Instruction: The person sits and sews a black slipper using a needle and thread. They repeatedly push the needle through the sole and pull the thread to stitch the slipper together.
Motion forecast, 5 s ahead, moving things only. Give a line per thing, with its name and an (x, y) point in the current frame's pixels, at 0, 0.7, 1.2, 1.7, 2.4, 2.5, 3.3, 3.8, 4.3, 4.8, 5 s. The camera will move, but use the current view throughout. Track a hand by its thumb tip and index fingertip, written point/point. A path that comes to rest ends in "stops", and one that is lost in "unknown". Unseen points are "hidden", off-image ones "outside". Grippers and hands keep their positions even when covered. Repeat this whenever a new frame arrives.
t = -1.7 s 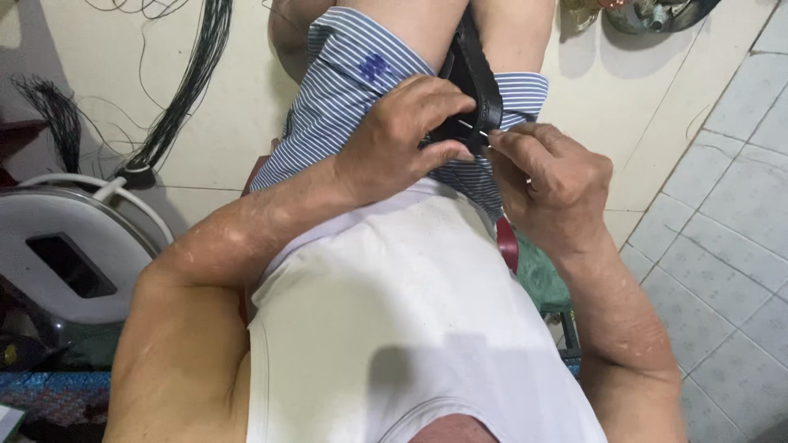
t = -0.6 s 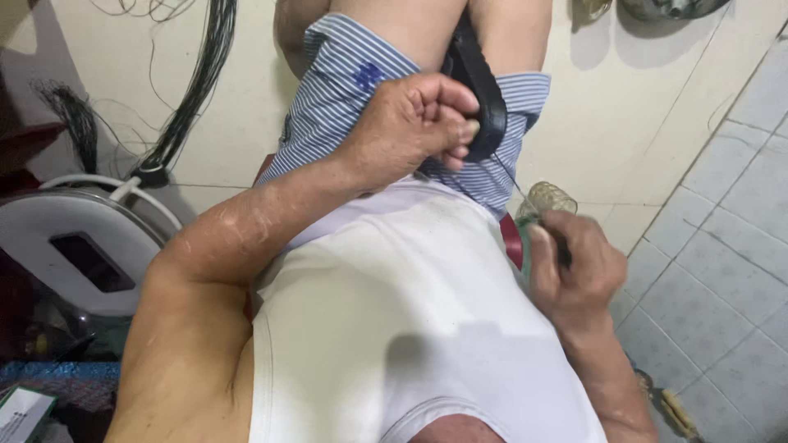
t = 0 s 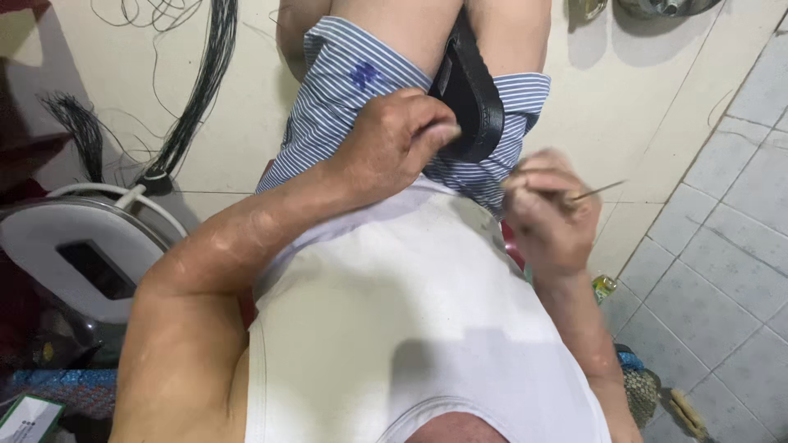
sewing awl with wooden handle: (571, 197) (726, 88) (640, 144) (573, 126) (513, 142) (514, 150) (497, 139) (503, 137) (517, 155) (528, 166) (562, 178)
black sewing thread: (499, 172) (592, 90) (584, 81) (497, 121) (414, 11) (415, 17) (415, 17) (491, 25) (471, 132) (484, 143) (502, 161)
left hand: (457, 123)/(457, 126) (429, 114)/(413, 136) (437, 152)/(429, 127) (460, 67)/(456, 94) (353, 90)/(336, 55) (442, 138)/(430, 88) (472, 147)/(463, 106) (446, 118)/(461, 114) (459, 134)/(463, 123) (451, 116)/(457, 103) (467, 108)/(467, 124)
right hand: (515, 191)/(520, 181) (683, 69)/(700, 79) (610, 133)/(603, 135) (528, 141)/(530, 156) (515, 155)/(512, 141) (519, 153)/(511, 141) (496, 131)/(488, 134) (510, 141)/(506, 132) (513, 159)/(520, 154) (489, 151)/(500, 136) (511, 186)/(514, 178)

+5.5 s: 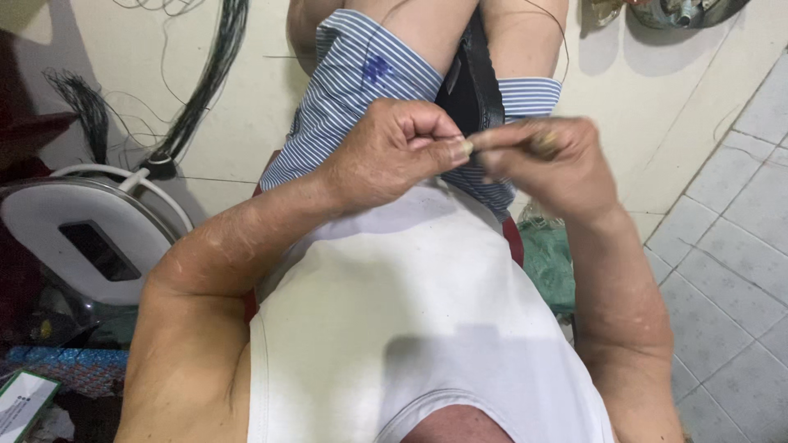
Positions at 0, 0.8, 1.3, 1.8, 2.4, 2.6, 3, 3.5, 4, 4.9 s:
black slipper: (474, 86) (474, 86) (474, 86) (474, 86) (474, 86) (474, 86) (474, 86) (462, 109) (464, 108) (456, 105)
sewing awl with wooden handle: (544, 145) (762, 152) (589, 127) (524, 128) (529, 171) (552, 201) (520, 208) (491, 179) (495, 179) (487, 167)
black sewing thread: (475, 145) (579, 129) (495, 122) (539, 78) (542, 111) (547, 127) (286, 97) hidden hidden (443, 146)
left hand: (467, 142)/(466, 153) (232, 12)/outside (439, 97)/(451, 120) (462, 85)/(452, 116) (460, 111)/(458, 140) (477, 170)/(476, 168) (199, 36)/(187, 35) (456, 176)/(452, 137) (459, 172)/(457, 136) (433, 151)/(448, 144)
right hand: (493, 159)/(482, 143) (739, 138)/(741, 138) (558, 125)/(536, 124) (491, 109)/(503, 140) (493, 143)/(488, 169) (506, 162)/(499, 188) (509, 198)/(514, 177) (492, 187)/(489, 178) (505, 174)/(495, 178) (495, 165)/(486, 166)

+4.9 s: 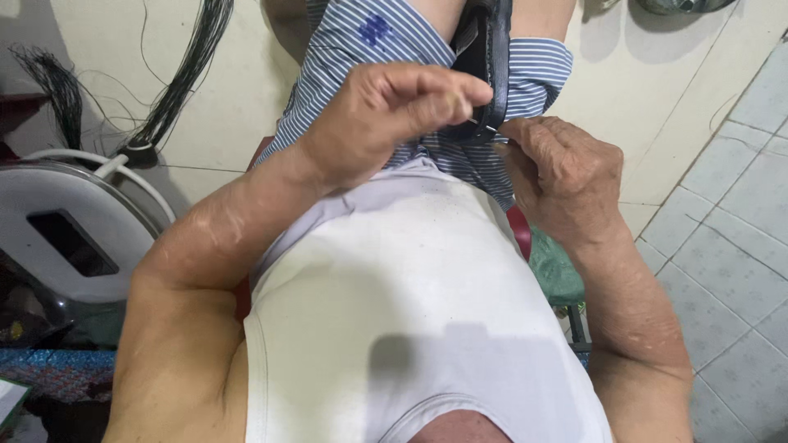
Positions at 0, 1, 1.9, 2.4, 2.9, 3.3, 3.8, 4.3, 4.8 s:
sewing awl with wooden handle: (507, 139) (530, 168) (632, 100) (719, 124) (570, 109) (581, 144) (509, 141) (511, 136) (491, 124)
black sewing thread: (463, 113) (493, 141) (525, 118) (591, 97) (496, 112) (504, 133) hidden hidden hidden
left hand: (458, 110)/(475, 104) (464, 116)/(463, 121) (465, 120)/(456, 129) (351, 67)/outside (435, 96)/(437, 123) (444, 116)/(447, 122) (444, 131)/(437, 77) (469, 141)/(470, 103) (462, 140)/(463, 98)
right hand: (516, 137)/(507, 137) (486, 146)/(496, 141) (565, 93)/(575, 98) (685, 113)/(686, 106) (534, 117)/(524, 142) (547, 144)/(536, 127) (507, 150)/(509, 134) (533, 133)/(516, 138) (492, 121)/(491, 119)

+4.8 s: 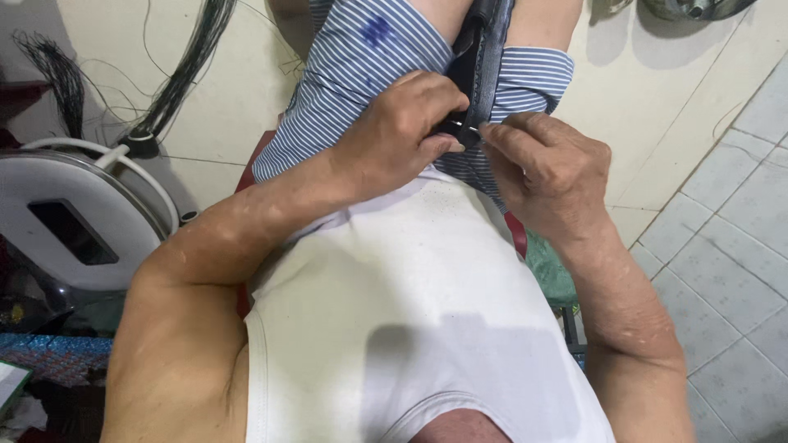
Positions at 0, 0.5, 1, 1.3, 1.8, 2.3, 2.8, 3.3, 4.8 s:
sewing awl with wooden handle: (488, 133) (496, 137) (547, 195) (537, 185) (584, 181) (553, 118) (721, 95) (580, 106) (533, 123)
black sewing thread: hidden (449, 103) (504, 152) (483, 160) (496, 158) (476, 118) (609, 92) (489, 111) (491, 88)
left hand: (459, 147)/(461, 106) (447, 92)/(460, 77) (469, 120)/(472, 109) (435, 99)/(446, 72) (458, 113)/(456, 125) (461, 105)/(455, 126) (304, 20)/outside (450, 71)/(455, 100) (468, 92)/(468, 112)
right hand: (489, 130)/(488, 129) (495, 132)/(501, 135) (527, 192)/(529, 182) (489, 177)/(519, 148) (526, 181)/(520, 171) (495, 112)/(497, 109) (684, 84)/(683, 82) (549, 105)/(526, 110) (494, 90)/(509, 134)

